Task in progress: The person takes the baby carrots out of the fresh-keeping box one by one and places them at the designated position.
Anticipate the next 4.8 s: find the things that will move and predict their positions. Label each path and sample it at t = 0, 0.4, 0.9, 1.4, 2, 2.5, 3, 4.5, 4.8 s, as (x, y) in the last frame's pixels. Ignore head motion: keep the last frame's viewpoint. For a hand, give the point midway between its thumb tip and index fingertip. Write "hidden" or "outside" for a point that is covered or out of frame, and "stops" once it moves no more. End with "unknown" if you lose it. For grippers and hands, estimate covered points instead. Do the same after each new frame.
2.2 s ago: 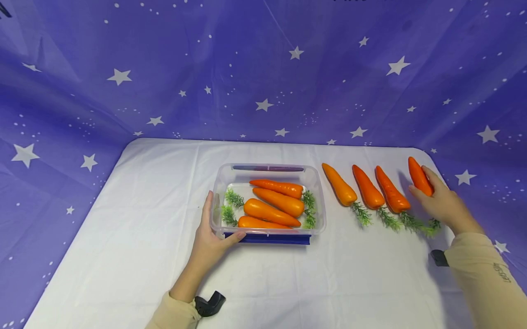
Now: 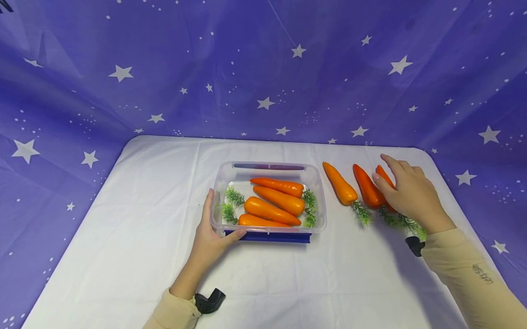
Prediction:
orange toy carrot: (271, 212) (271, 212) (271, 212) (271, 212) (266, 209) (265, 209) (263, 209) (268, 192) (271, 188)
right hand: (378, 165) (330, 174) (281, 197) (263, 202) (262, 204) (260, 204) (258, 205) (262, 191) (266, 184)

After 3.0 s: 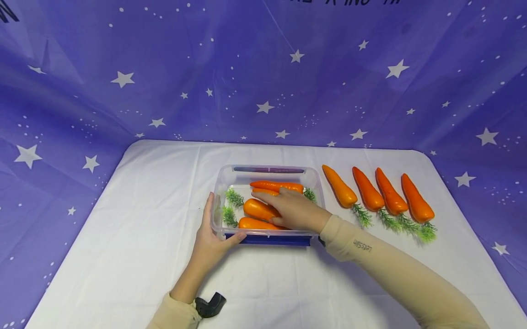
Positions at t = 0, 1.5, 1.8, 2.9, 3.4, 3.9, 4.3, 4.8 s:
orange toy carrot: (263, 211) (267, 194) (271, 191) (327, 195) (356, 210) (350, 227) (345, 232) (346, 234)
right hand: (258, 207) (262, 193) (266, 186) (319, 187) (351, 201) (347, 217) (344, 224) (344, 229)

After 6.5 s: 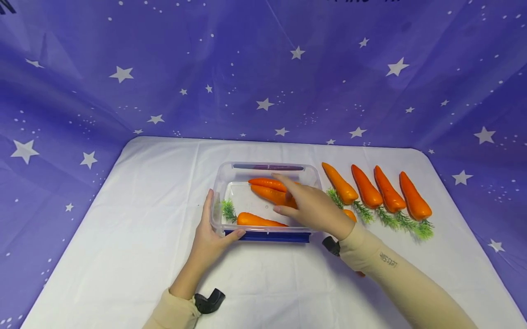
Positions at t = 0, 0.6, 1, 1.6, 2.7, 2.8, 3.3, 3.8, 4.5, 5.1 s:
orange toy carrot: (259, 221) (259, 221) (259, 221) (258, 220) (258, 214) (258, 213) (262, 197) (269, 187) (283, 180) (305, 182)
right hand: (270, 192) (257, 206) (257, 211) (257, 211) (252, 213) (252, 212) (258, 197) (266, 185) (278, 175) (299, 176)

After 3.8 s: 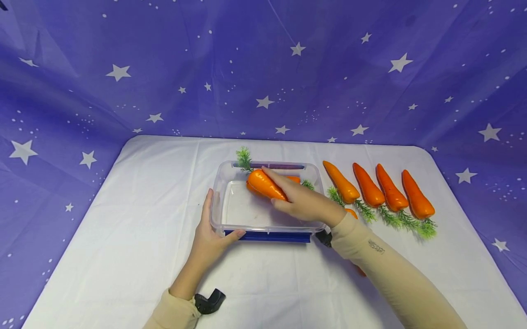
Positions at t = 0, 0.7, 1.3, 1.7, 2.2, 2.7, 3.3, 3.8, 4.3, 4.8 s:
orange toy carrot: (268, 186) (283, 180) (305, 182) (339, 185) (370, 202) (381, 220) (379, 235) (378, 240) (380, 226) (380, 226)
right hand: (266, 184) (278, 175) (299, 176) (334, 177) (367, 192) (379, 213) (376, 225) (376, 230) (381, 211) (357, 185)

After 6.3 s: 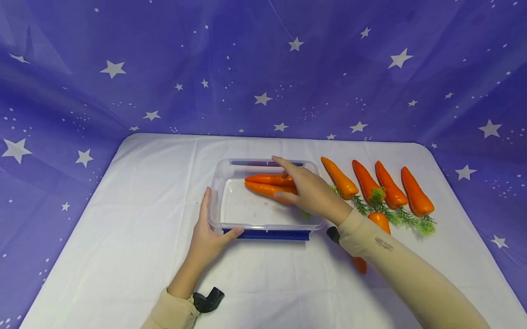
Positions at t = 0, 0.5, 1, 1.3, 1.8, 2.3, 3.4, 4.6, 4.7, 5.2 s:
orange toy carrot: (272, 191) (272, 191) (272, 191) (270, 192) (268, 193) (265, 195) (268, 187) (323, 181) (333, 181) (385, 194)
right hand: (272, 176) (267, 185) (267, 190) (266, 191) (266, 192) (263, 198) (263, 189) (314, 179) (324, 180) (376, 191)

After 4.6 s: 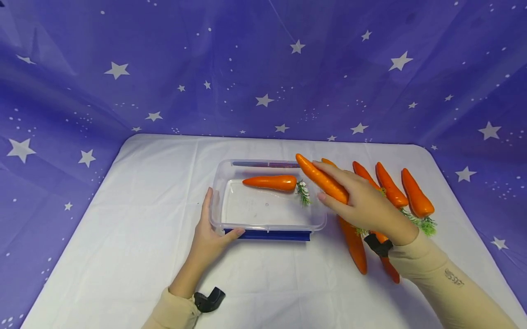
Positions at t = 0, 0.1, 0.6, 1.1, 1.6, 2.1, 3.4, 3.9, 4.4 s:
orange toy carrot: (324, 181) (334, 181) (386, 194) (407, 210) (402, 228) (398, 231) stops
right hand: (315, 180) (325, 180) (377, 192) (400, 207) (397, 223) (394, 225) (354, 172) (303, 163) (272, 172)

